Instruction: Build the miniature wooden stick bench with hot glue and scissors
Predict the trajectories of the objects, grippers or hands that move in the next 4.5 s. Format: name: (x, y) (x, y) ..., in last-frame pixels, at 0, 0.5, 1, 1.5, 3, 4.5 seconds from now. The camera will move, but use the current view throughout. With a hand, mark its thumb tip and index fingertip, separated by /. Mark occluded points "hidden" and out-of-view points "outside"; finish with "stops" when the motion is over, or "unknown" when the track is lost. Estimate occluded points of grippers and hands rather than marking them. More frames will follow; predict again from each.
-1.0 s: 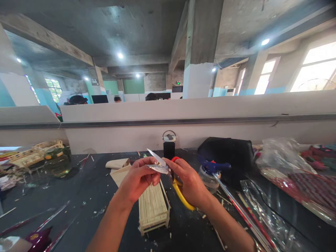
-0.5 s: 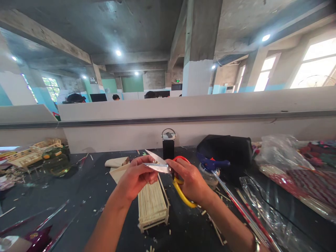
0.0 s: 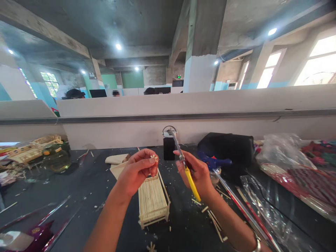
scissors with red and yellow handles: (184, 164) (172, 169) (171, 172) (170, 170) (172, 173) (173, 172)
left hand: (156, 160)/(155, 160) (156, 160)/(157, 158) (157, 161)/(158, 165) (157, 163)/(159, 165) (155, 161)/(156, 166) (161, 162)/(161, 165)
right hand: (179, 164)/(174, 155) (172, 172)/(163, 157) (174, 173)/(161, 158) (174, 171)/(161, 157) (176, 174)/(165, 162) (174, 173)/(164, 161)

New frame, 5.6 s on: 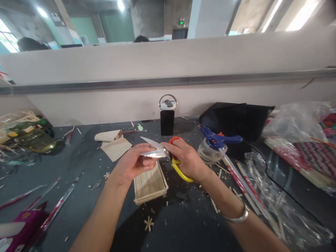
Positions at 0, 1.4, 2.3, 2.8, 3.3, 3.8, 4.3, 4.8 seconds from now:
scissors with red and yellow handles: (170, 156) (173, 153) (174, 156) (182, 167) stops
miniature wooden stick bench: (150, 181) (150, 181) (150, 181) (148, 179) (149, 169) (153, 164) stops
small wooden stick ornament: hidden (150, 141) (134, 138) hidden hidden hidden (139, 174) (142, 193)
left hand: (155, 149)/(154, 153) (150, 141)/(150, 137) (137, 138)/(136, 138) (136, 153)/(134, 153) (129, 157)/(127, 157) (134, 150)/(131, 150) (142, 177)/(139, 171) (147, 196)/(144, 190)
right hand: (173, 156)/(160, 145) (169, 153)/(162, 141) (178, 159)/(174, 152) (171, 196)/(169, 179) (171, 174)/(166, 172) (172, 171)/(167, 169) (198, 181)/(192, 171) (231, 147)/(224, 125)

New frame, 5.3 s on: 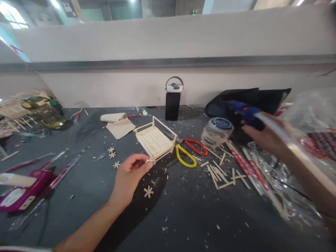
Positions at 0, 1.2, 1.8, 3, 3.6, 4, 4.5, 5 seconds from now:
blue hot glue gun: (247, 113) (197, 149) (192, 156) (187, 158) stops
small wooden stick ornament: (150, 160) (155, 152) stops
left hand: (152, 161)/(148, 160) (158, 154)/(155, 146) (156, 154)/(155, 146) (155, 155)/(155, 151) stops
right hand: (243, 124)/(242, 117) (184, 159)/(188, 158) (182, 165)/(183, 161) (180, 165)/(185, 167) (180, 167)/(178, 165) (180, 167)/(178, 165) (181, 167)/(179, 166) (180, 167)/(181, 166)

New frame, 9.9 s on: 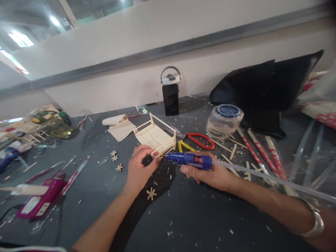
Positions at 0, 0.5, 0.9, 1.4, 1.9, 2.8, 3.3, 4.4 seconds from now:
blue hot glue gun: (190, 160) (190, 161) (189, 160) (189, 160) (191, 159) (191, 160) (197, 162) (194, 161)
left hand: (158, 155)/(158, 154) (158, 156)/(158, 155) (158, 156)/(158, 155) (158, 156)/(158, 156) (156, 157)/(155, 154) (154, 157)/(158, 156) (152, 160)/(154, 160) (155, 163)/(151, 147)
right hand: (179, 170)/(182, 166) (179, 172)/(186, 168) (179, 170)/(184, 167) (180, 170)/(184, 168) (179, 167)/(191, 173) (179, 167)/(190, 173) (185, 173)/(198, 180) (181, 170)/(196, 183)

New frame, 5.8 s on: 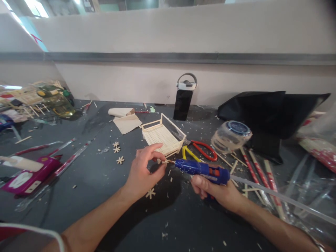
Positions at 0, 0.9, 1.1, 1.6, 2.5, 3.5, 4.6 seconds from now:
blue hot glue gun: (203, 171) (201, 172) (201, 172) (212, 173) (219, 174) (217, 176) (216, 176)
small wooden stick ornament: (163, 161) (163, 161) (163, 161) (162, 158) (175, 148) stops
left hand: (162, 163)/(164, 147) (161, 163)/(165, 147) (160, 163)/(164, 147) (160, 160)/(162, 148) (175, 147)/(168, 138) (173, 150)/(167, 139) (172, 150)/(168, 140)
right hand: (191, 176)/(199, 189) (189, 179)/(201, 191) (188, 180)/(199, 188) (197, 179)/(203, 190) (202, 180)/(203, 185) (199, 178)/(204, 185) (198, 179)/(209, 188)

